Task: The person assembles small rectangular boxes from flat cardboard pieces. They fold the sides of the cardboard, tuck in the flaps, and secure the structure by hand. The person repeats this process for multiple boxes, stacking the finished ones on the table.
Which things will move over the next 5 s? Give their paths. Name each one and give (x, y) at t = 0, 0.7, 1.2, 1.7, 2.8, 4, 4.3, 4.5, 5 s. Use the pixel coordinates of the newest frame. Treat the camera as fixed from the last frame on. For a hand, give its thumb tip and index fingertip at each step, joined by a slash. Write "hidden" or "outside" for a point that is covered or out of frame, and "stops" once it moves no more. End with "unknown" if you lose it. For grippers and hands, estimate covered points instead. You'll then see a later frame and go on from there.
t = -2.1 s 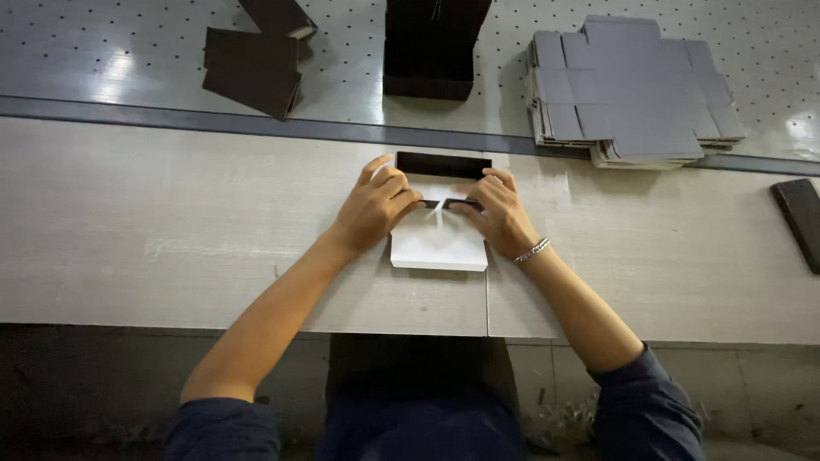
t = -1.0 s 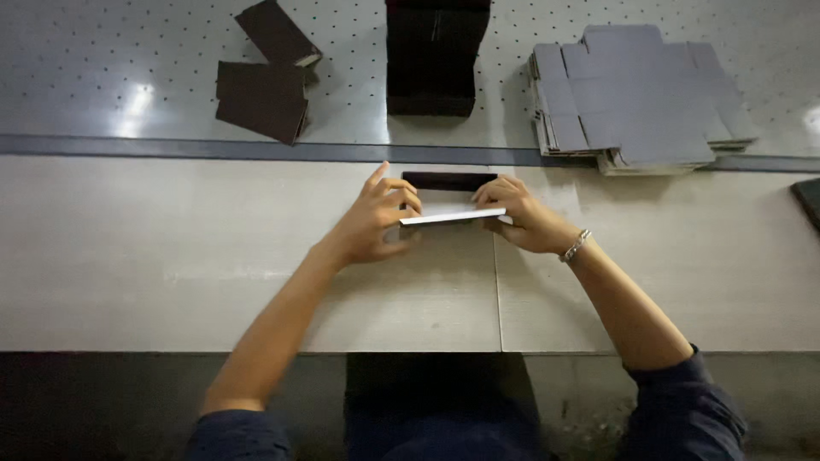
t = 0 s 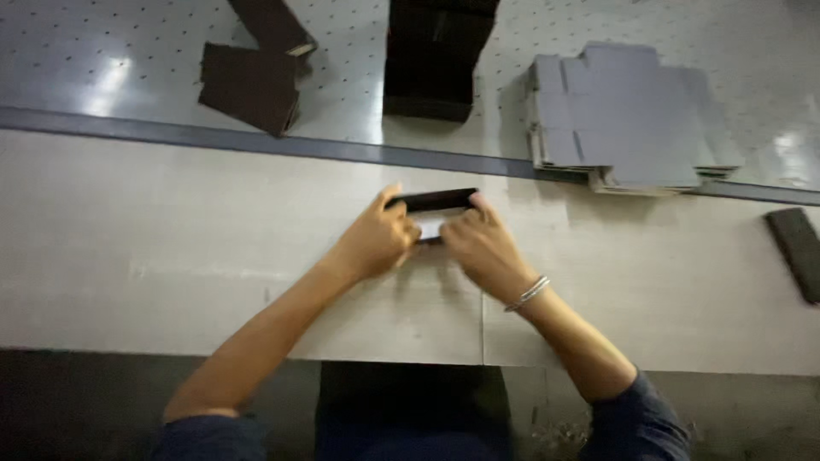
small dark brown cardboard box: (433, 216) (446, 223) (447, 213) (453, 207) (453, 207) (432, 216) (437, 216) (437, 215) (434, 203)
left hand: (409, 247)/(410, 237) (422, 295)/(413, 257) (405, 271)/(411, 248) (435, 244)/(435, 232) (425, 243)/(419, 240) (434, 249)/(429, 250) (458, 286)/(436, 248) (463, 280)/(441, 242) (447, 273)/(453, 224)
right hand: (455, 242)/(447, 234) (429, 256)/(446, 248) (434, 243)/(448, 239) (438, 236)/(453, 233) (448, 235)/(461, 233) (475, 255)/(470, 253) (465, 262)/(467, 247) (473, 272)/(465, 263) (438, 273)/(454, 245)

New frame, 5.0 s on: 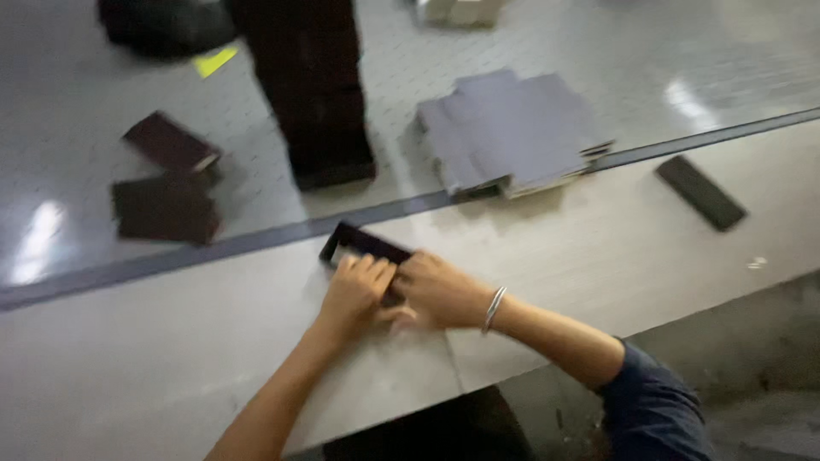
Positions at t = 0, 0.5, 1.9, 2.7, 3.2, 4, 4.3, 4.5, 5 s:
small dark brown cardboard box: (368, 259) (372, 252) (390, 237) (391, 228) (388, 232) (350, 262) (347, 264) (346, 264) (357, 242)
left hand: (403, 317)/(394, 270) (342, 272)/(349, 257) (373, 289)/(356, 265) (372, 289)/(370, 269) (372, 287)/(366, 273) (373, 308)/(358, 292) (375, 307)/(356, 287) (378, 309)/(371, 283) (354, 267)/(328, 229)
right hand: (391, 322)/(398, 290) (400, 295)/(400, 279) (375, 320)/(383, 270) (367, 294)/(385, 270) (369, 287)/(382, 269) (388, 307)/(390, 295) (387, 313)/(377, 295) (383, 311)/(376, 288) (408, 261)/(388, 210)

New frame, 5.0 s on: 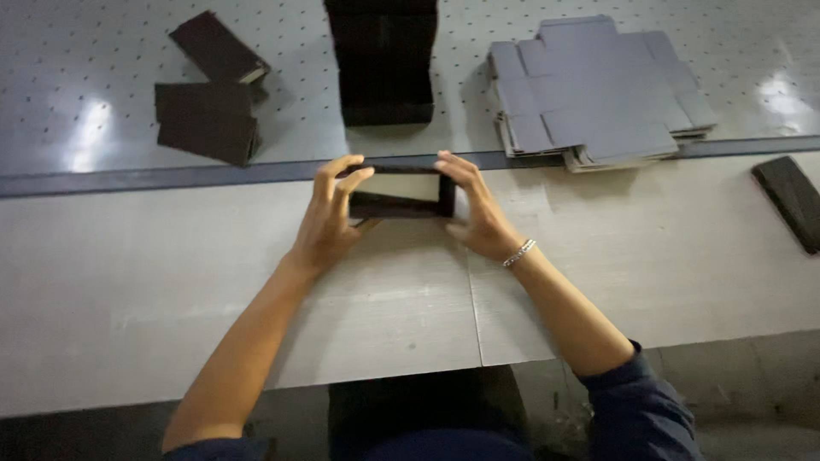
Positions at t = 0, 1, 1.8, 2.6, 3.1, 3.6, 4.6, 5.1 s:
small dark brown cardboard box: (400, 192) (443, 210) (443, 214) (423, 200) (408, 197) (393, 213) (413, 231) (410, 204)
brown rectangular insert card: (205, 137) (205, 137) (205, 137) (205, 137) (205, 137) (205, 133) (415, 204) (433, 177)
left hand: (391, 218)/(372, 173) (410, 257)/(401, 242) (409, 290)/(403, 265) (387, 243)/(382, 206) (372, 233)/(367, 181) (253, 157)/(221, 135) (364, 223)/(383, 213) (383, 233)/(365, 176)
right hand: (449, 222)/(440, 163) (425, 255)/(419, 247) (426, 270)/(427, 253) (453, 224)/(453, 147) (445, 218)/(448, 176) (424, 237)/(426, 189) (456, 188)/(454, 184) (474, 166)/(478, 188)

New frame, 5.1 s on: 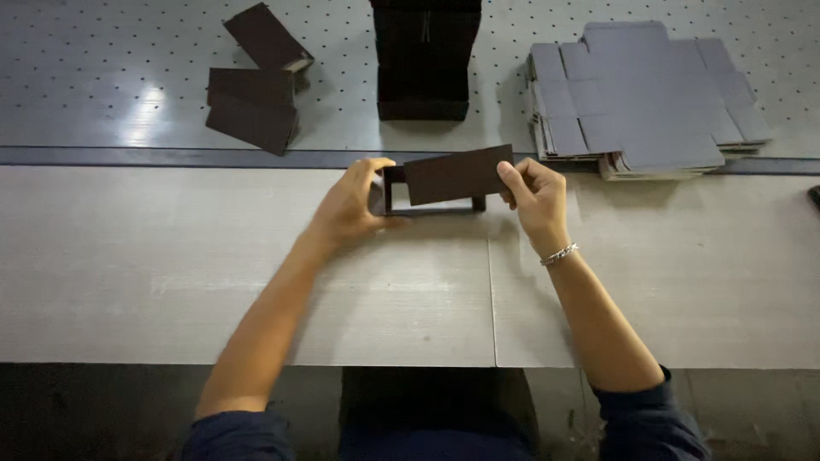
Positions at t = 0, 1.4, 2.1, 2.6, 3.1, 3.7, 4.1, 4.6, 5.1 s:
small dark brown cardboard box: (433, 199) (450, 197) (462, 211) (466, 210) (469, 206) (458, 207) (457, 209) (463, 220) (436, 208)
brown rectangular insert card: (459, 174) (448, 192) (471, 209) (470, 206) (476, 205) (447, 210) (458, 208) (468, 218) (435, 214)
left hand: (404, 225)/(392, 168) (437, 236)/(411, 178) (468, 223)/(458, 214) (468, 213)/(476, 213) (476, 236)/(473, 214) (448, 247)/(443, 175) (447, 258)/(436, 170) (439, 259)/(452, 186) (420, 247)/(425, 175)
right hand: (500, 165)/(503, 188) (482, 178)/(498, 191) (481, 184)/(487, 162) (491, 177)/(490, 166) (496, 173)/(498, 160) (419, 242)/(441, 207) (406, 263)/(422, 223) (407, 286)/(421, 239) (445, 253)/(456, 218)

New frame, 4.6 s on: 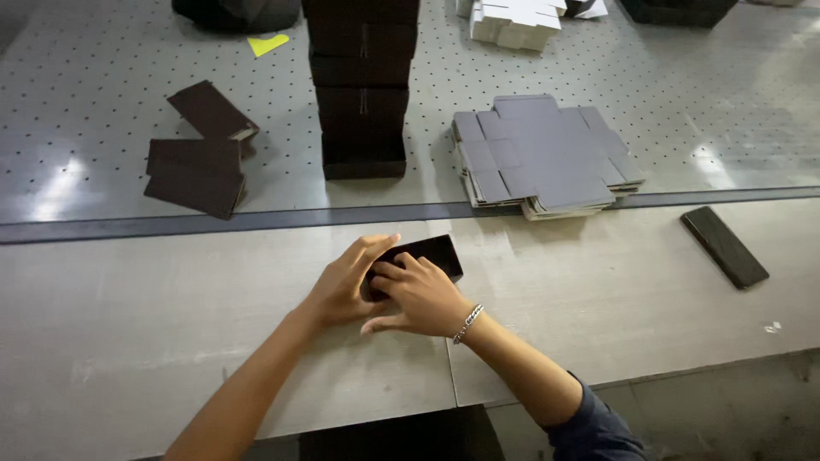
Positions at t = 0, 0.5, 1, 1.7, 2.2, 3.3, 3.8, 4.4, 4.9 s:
small dark brown cardboard box: (414, 266) (387, 258) (378, 238) (370, 199) (369, 198) (368, 196) (368, 196) (369, 196) (366, 184)
brown rectangular insert card: (418, 264) (386, 264) (378, 241) hidden hidden hidden hidden hidden hidden
left hand: (395, 306)/(400, 236) (375, 296)/(375, 228) (361, 259)/(354, 233) (340, 233)/(326, 204) (344, 232)/(331, 208) (342, 230)/(330, 205) (341, 229)/(329, 204) (338, 226)/(329, 203) (347, 228)/(328, 191)
right hand: (366, 335)/(376, 288) (400, 300)/(407, 266) (400, 266)/(393, 240) (398, 212)/(417, 201) (404, 203)/(413, 195) (409, 203)/(411, 195) (408, 201)/(410, 193) (407, 200)/(410, 191) (405, 192)/(407, 182)

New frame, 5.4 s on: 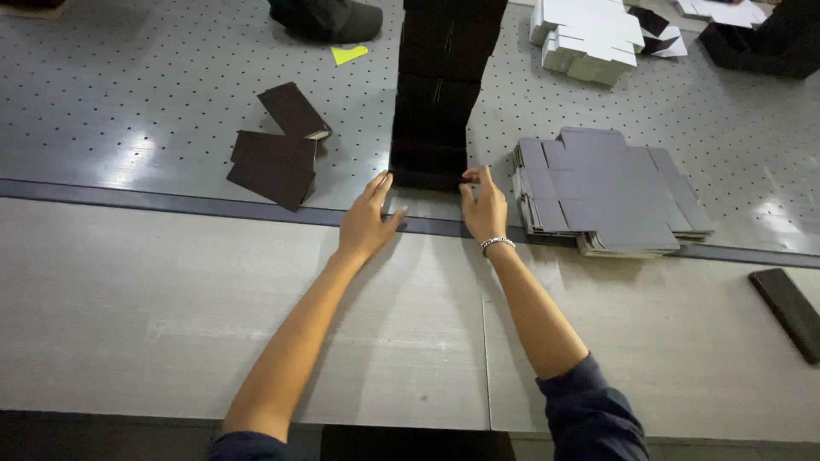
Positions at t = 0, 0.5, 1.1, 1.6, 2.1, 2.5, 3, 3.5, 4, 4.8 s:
flat grey and white box blank: (609, 188) (609, 188) (609, 188) (609, 187) (622, 180) (627, 180) (624, 190) (437, 312) stops
left hand: (407, 211)/(393, 175) (403, 202)/(393, 167) (403, 203)/(396, 197) (402, 201)/(396, 201) (400, 199)/(396, 198) (400, 204)/(398, 204) (495, 314)/(501, 256) (422, 388)/(464, 354) (389, 370)/(419, 330) (477, 383)/(459, 280)
right hand: (460, 188)/(465, 178) (460, 186)/(465, 167) (457, 212)/(483, 179) (542, 215)/(549, 205) (552, 205)/(559, 195) (588, 183)/(590, 180) (703, 260)/(691, 271) (481, 423)/(480, 342) (503, 357)/(476, 333) (449, 313)/(450, 273)

